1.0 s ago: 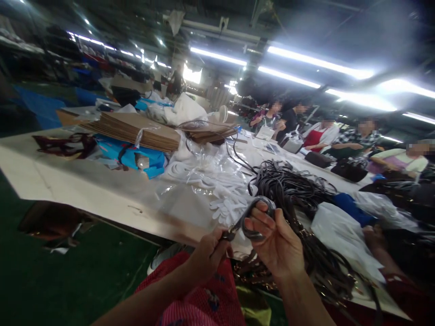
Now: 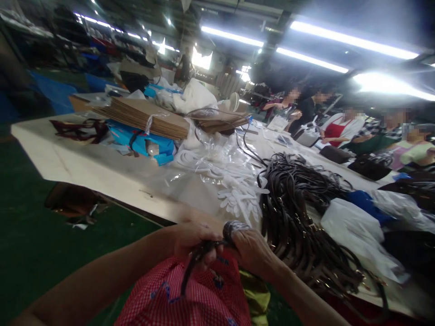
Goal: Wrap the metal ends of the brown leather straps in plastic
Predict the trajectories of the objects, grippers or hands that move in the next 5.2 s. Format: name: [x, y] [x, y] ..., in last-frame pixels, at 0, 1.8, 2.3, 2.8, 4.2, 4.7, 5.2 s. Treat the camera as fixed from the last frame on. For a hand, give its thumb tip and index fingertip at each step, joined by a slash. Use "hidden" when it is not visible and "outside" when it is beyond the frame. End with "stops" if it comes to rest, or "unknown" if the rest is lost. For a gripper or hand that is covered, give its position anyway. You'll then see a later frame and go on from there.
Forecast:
brown leather strap: [230, 234] [239, 252] [233, 245] [224, 256] [223, 233] [212, 216] [210, 211]
white tie strip: hidden hidden hidden hidden hidden [245, 215] [251, 207]
right hand: [225, 246]/[231, 249] [242, 265]/[230, 252] [238, 244]/[229, 247] [227, 248]/[219, 225] [226, 226]/[222, 220] [238, 204]/[241, 202] [249, 191]/[248, 201]

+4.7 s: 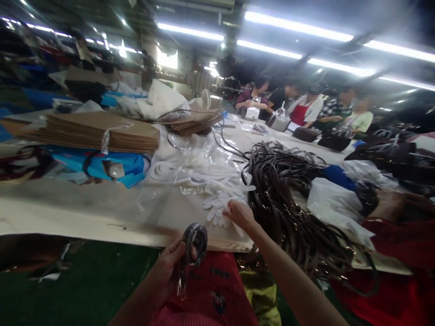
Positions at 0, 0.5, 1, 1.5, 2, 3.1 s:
brown leather strap: [194, 245] [191, 240] [205, 226] [231, 227] [231, 230] [242, 237]
white tie strip: [235, 224] [238, 217] [256, 259] [238, 232] [241, 244] [247, 272]
left hand: [189, 242]/[193, 245] [186, 236]/[190, 243] [205, 225]/[205, 230] [222, 240]/[227, 241] [223, 236]/[226, 205] [235, 243]/[233, 237]
right hand: [225, 212]/[228, 209] [233, 201]/[234, 210] [233, 230]/[237, 239] [232, 233]/[224, 236] [235, 237]/[230, 239] [258, 282]/[243, 261]

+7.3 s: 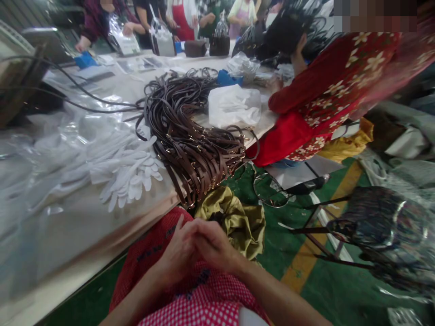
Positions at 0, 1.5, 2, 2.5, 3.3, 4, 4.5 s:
brown leather strap: hidden hidden hidden hidden hidden [191, 142] [187, 124]

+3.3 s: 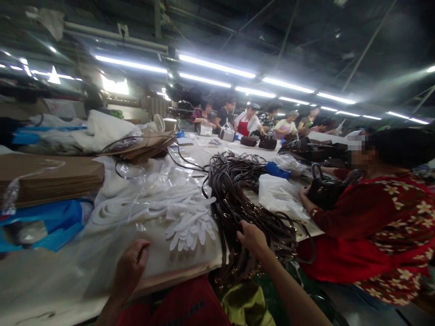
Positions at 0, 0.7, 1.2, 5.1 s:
brown leather strap: hidden [247, 213] [253, 200] [220, 236]
left hand: [145, 249]/[149, 247] [148, 248]/[152, 248] [148, 248]/[151, 247] [151, 234]/[146, 243]
right hand: [238, 232]/[238, 228] [244, 209]/[247, 208] [256, 189]/[252, 195] [195, 264]/[183, 266]

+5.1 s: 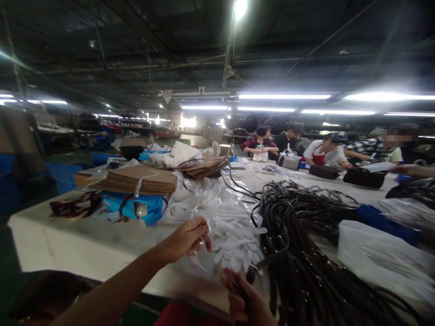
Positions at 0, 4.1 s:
brown leather strap: [268, 260] [271, 310]
small clear plastic wrap: [203, 246] [224, 308]
left hand: [211, 225]/[206, 233] [241, 312]/outside
right hand: [240, 273]/[228, 272] [261, 325]/[237, 314]

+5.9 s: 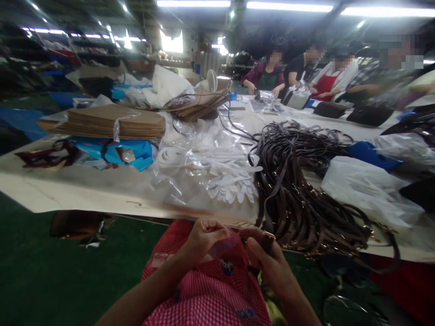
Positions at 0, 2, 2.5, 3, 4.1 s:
brown leather strap: [267, 226] [258, 215] [257, 212] [257, 208] [335, 176]
small clear plastic wrap: [221, 241] hidden hidden hidden [220, 252]
right hand: [246, 239]/[238, 235] [235, 233]/[235, 236] unknown

